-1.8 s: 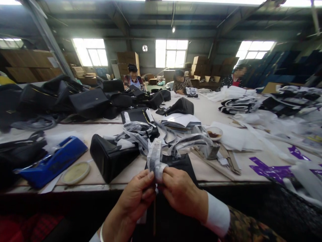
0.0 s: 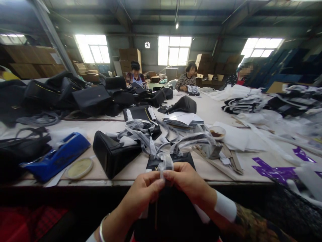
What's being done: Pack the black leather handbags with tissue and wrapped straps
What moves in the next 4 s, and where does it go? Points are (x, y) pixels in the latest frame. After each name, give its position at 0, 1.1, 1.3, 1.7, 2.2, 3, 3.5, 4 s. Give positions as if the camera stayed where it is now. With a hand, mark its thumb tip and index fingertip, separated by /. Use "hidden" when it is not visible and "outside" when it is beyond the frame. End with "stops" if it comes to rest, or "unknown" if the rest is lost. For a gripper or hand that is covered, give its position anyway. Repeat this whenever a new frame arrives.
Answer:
plastic-wrapped strap with foam sleeve: (165, 168) (158, 175) (157, 175) (158, 175) (151, 188) (159, 191) (160, 192) (159, 193)
left hand: (166, 180)/(166, 188) (150, 191)/(148, 195) (151, 183)/(152, 192) (154, 184)/(151, 190) (150, 191)/(154, 185) (161, 190)/(164, 192) (159, 194)/(164, 198) (159, 193)/(165, 194)
right hand: (161, 173)/(164, 179) (161, 167)/(167, 173) (160, 168)/(165, 175) (162, 167)/(167, 174) (153, 178)/(156, 185) (160, 196)/(157, 200) (159, 185)/(158, 198) (158, 186)/(157, 199)

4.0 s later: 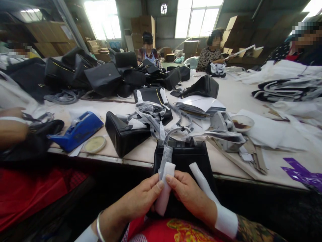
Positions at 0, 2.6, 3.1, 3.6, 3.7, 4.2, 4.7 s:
plastic-wrapped strap with foam sleeve: (166, 182) hidden hidden (164, 169) (164, 169) stops
paper band strip: hidden (208, 147) (244, 188) (237, 205) (218, 198) (179, 182) (168, 176)
right hand: (165, 175)/(163, 185) (213, 151)/(214, 152) (228, 162)/(225, 160) (228, 175)/(216, 160) (216, 191)/(205, 169) (186, 183)/(189, 195) (166, 174)/(170, 185)

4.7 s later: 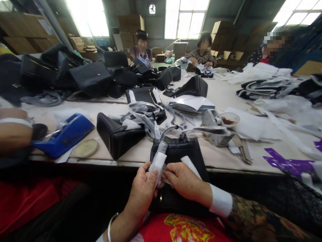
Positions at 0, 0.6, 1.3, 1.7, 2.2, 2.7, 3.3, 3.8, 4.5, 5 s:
plastic-wrapped strap with foam sleeve: (158, 167) (156, 171) (156, 171) (155, 171) (155, 175) (154, 179) (155, 177) (156, 178) (156, 178) (159, 175)
paper band strip: (165, 173) (148, 171) (148, 169) (148, 170) (152, 172) (153, 177) (155, 175) (160, 176) (156, 177) (159, 175)
left hand: (157, 168)/(154, 164) (154, 169)/(157, 174) (154, 169)/(159, 179) (153, 168)/(158, 178) (162, 175)/(163, 181) (162, 176)/(164, 183) (162, 177)/(167, 178) (163, 178)/(168, 177) (165, 176)/(166, 183) (166, 175)/(166, 182)
right hand: (164, 172)/(167, 182) (158, 172)/(162, 181) (165, 178)/(160, 175) (173, 189)/(161, 174) (160, 176)/(160, 180) (157, 174)/(155, 177) (153, 174)/(151, 172) (155, 174)/(156, 174) (162, 179)/(165, 180) (165, 181)/(163, 179)

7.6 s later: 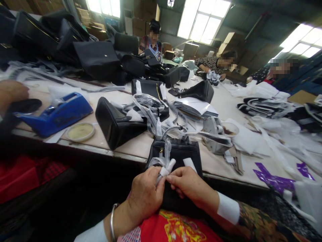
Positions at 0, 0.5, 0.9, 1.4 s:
paper band strip: (164, 172) (163, 170) (159, 168) (158, 169)
left hand: (161, 177)/(163, 172) (165, 175)/(166, 172) (160, 170)/(163, 177) (166, 175)/(163, 175)
right hand: (166, 176)/(171, 186) (166, 174)/(168, 179) (162, 171)/(163, 177) (163, 177)/(161, 181)

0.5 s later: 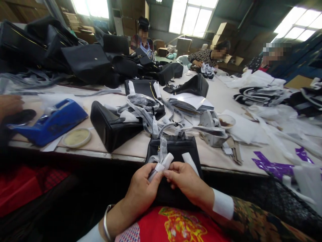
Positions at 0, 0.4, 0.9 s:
left hand: (161, 172)/(163, 169) (156, 168)/(160, 174) (162, 172)/(161, 173)
right hand: (163, 172)/(165, 176) (157, 169)/(160, 175) (160, 174)/(158, 179)

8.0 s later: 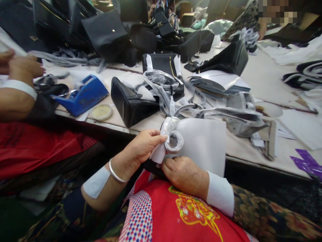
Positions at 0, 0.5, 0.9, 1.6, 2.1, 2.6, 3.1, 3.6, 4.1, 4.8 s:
black leather handbag: (157, 167) (157, 167) (157, 167) (217, 141) (216, 143) (197, 176) (181, 171) (178, 171) (172, 171) (183, 166)
plastic-wrapped strap with foam sleeve: (171, 141) (171, 140) (173, 141) (173, 141) (173, 141) (173, 141) (173, 141) (173, 141) (173, 141) (177, 146)
white foam strip: hidden hidden hidden hidden (232, 210) (230, 202) stops
paper band strip: (165, 136) (164, 136) (167, 140) (167, 140) (167, 140) (167, 140) (167, 140) (167, 140) (167, 140) (172, 144)
white foam wrapping sheet: (199, 147) (198, 146) (190, 149) (196, 148) (199, 145) (204, 150) (192, 150) (188, 151) (191, 150) (195, 151)
left hand: (170, 138)/(167, 137) (170, 139)/(167, 137) (156, 130)/(158, 129) (214, 152)/(221, 156) (213, 144)/(226, 138) (198, 122)/(197, 117) (172, 114)/(167, 122) (171, 118)/(168, 123) (165, 131)/(163, 128) (163, 151)/(163, 146)
right hand: (165, 171)/(165, 172) (162, 165)/(161, 167) (201, 166)/(191, 161) (213, 162)/(208, 154) (233, 202)/(229, 196) (235, 150)/(230, 144) (191, 141)/(190, 128) (183, 141)/(178, 128) (197, 163)/(192, 150) (215, 176)/(206, 163)

